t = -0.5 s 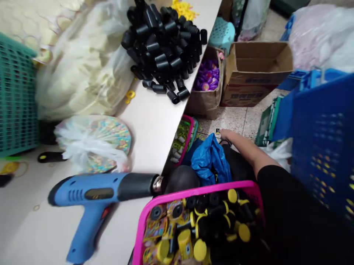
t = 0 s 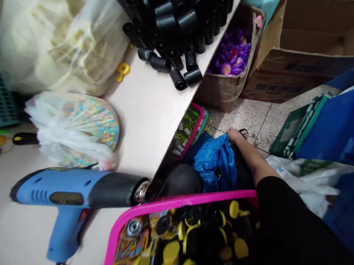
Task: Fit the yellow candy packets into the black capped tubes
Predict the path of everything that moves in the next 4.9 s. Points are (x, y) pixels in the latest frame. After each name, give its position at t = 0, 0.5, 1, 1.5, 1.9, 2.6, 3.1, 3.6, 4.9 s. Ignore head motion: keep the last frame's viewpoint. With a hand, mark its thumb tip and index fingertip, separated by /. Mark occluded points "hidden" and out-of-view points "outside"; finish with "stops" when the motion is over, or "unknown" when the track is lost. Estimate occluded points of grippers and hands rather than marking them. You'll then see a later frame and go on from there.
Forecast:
black tube with yellow cap: (236, 150) (248, 180) (273, 241) outside outside outside outside hidden outside
right hand: (223, 133)/(224, 130) (250, 169)/(247, 185) outside/(309, 249) outside unknown

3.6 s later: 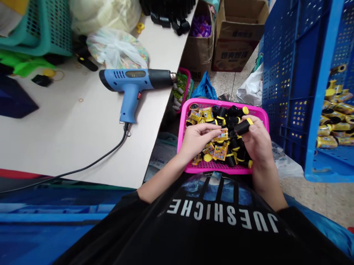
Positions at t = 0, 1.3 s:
black tube with yellow cap: (243, 127) (225, 141)
left hand: (221, 132)/(220, 128) (233, 148)/(231, 136)
right hand: (249, 126)/(246, 119) (235, 136)/(220, 133)

